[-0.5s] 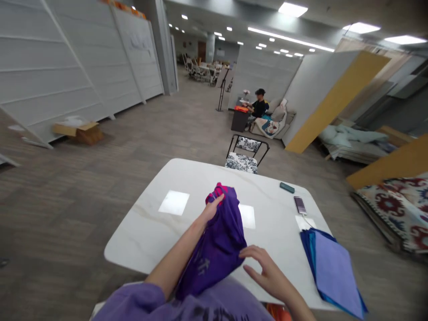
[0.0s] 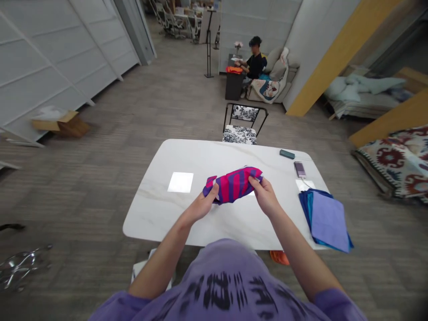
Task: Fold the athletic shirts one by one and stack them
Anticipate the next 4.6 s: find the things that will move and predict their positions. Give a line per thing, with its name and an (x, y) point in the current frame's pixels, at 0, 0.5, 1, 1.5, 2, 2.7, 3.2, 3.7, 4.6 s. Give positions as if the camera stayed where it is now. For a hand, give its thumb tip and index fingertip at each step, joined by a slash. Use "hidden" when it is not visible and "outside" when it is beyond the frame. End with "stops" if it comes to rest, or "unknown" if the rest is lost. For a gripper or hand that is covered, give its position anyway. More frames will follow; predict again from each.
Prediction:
dark purple shirt with pink striped sleeve: (233, 185) (241, 218) (270, 225) (277, 202) (262, 240) (190, 237) (179, 178) (186, 185) (186, 185)
left hand: (218, 184)/(224, 185) (242, 206)/(229, 199) (260, 221)/(236, 202) (237, 210)/(228, 209) (211, 271)/(189, 272) (78, 218)/(66, 220) (159, 135)/(153, 131) (159, 214)/(159, 205) (165, 176)/(160, 168)
right hand: (247, 177)/(244, 176) (263, 216)/(254, 209) (292, 211)/(291, 216) (332, 188)/(311, 183) (319, 188)/(315, 184) (252, 176)/(250, 174) (203, 135)/(207, 134) (203, 222)/(205, 211) (217, 182)/(223, 176)

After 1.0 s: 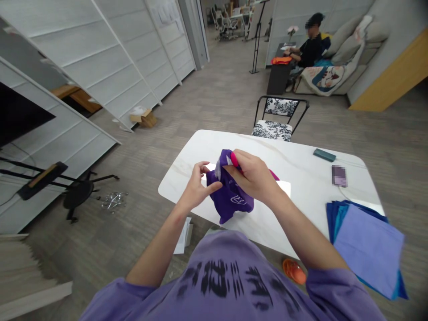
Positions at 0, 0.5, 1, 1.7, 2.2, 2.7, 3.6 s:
dark purple shirt with pink striped sleeve: (231, 190) (244, 174) (211, 192) (169, 179) (196, 158) (202, 166) (202, 166)
left hand: (221, 183)/(210, 167) (206, 171)/(205, 173) (158, 184)/(151, 184) (117, 149)/(114, 150) (185, 122)/(183, 119) (179, 183)/(181, 177) (189, 157)/(187, 151)
right hand: (225, 164)/(230, 172) (253, 144)/(256, 148) (263, 153)/(272, 155) (216, 142)/(222, 144) (219, 123)/(224, 123) (208, 198)/(212, 190) (229, 169)/(236, 165)

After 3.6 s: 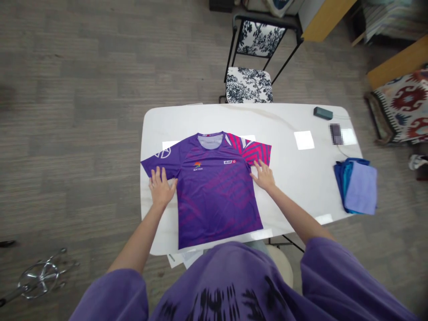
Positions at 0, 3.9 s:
lavender shirt with colorful print: (362, 187) outside

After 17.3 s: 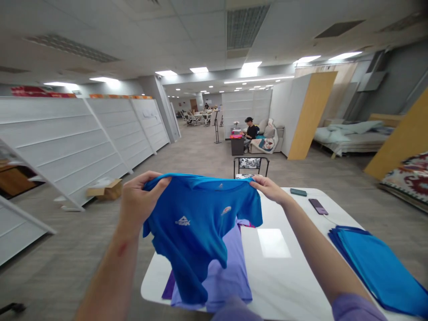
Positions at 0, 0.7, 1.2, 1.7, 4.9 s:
bright blue shirt with chest logos: (197, 227) (199, 268) (203, 219) (208, 223) (209, 234)
right hand: (250, 179)/(249, 185) (268, 231)/(276, 235) (224, 185)/(233, 190) (227, 204)/(232, 202) (253, 287)/(250, 281)

